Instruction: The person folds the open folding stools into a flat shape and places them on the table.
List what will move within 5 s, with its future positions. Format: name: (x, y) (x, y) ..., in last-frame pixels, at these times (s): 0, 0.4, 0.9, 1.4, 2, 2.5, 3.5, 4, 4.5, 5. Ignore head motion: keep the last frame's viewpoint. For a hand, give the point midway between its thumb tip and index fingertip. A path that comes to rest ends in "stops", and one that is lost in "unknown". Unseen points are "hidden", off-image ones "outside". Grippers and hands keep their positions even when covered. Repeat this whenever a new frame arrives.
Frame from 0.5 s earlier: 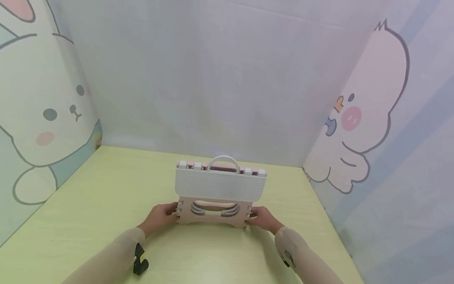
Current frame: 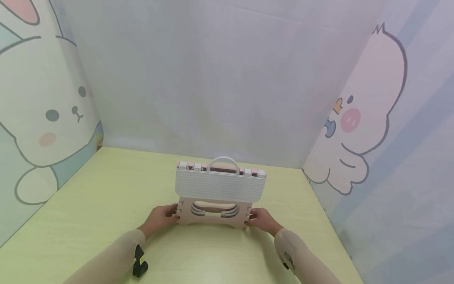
left hand: (177, 214) (177, 215) (177, 215) (178, 215) (177, 216) (178, 211) (183, 208) stops

